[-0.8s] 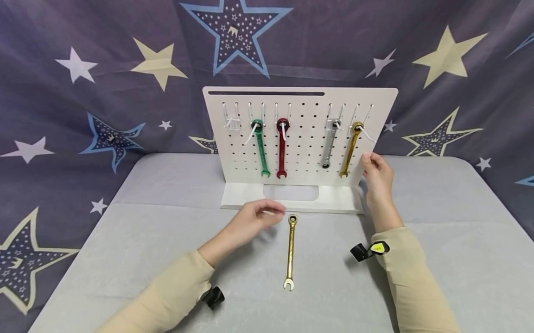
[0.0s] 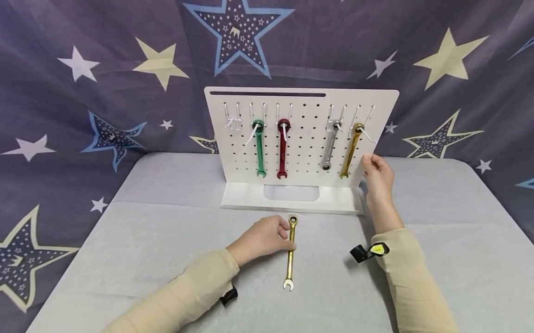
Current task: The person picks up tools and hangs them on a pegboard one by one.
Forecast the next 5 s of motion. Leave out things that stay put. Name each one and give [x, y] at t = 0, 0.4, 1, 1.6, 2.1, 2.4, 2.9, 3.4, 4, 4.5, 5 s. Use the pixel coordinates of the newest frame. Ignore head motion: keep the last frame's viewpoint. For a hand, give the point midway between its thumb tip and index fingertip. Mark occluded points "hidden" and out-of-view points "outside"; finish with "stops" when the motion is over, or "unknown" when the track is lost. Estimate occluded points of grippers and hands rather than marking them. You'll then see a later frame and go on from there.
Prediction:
gold combination wrench: [291, 253] [284, 250] [279, 242] [274, 233] [257, 215] [246, 206] [232, 190] [224, 168] [224, 154] [229, 151] [231, 146]
left hand: [287, 238] [284, 239] [280, 240] [277, 229] [261, 213] [250, 203] [233, 185] [223, 162] [222, 148] [227, 144] [228, 140]

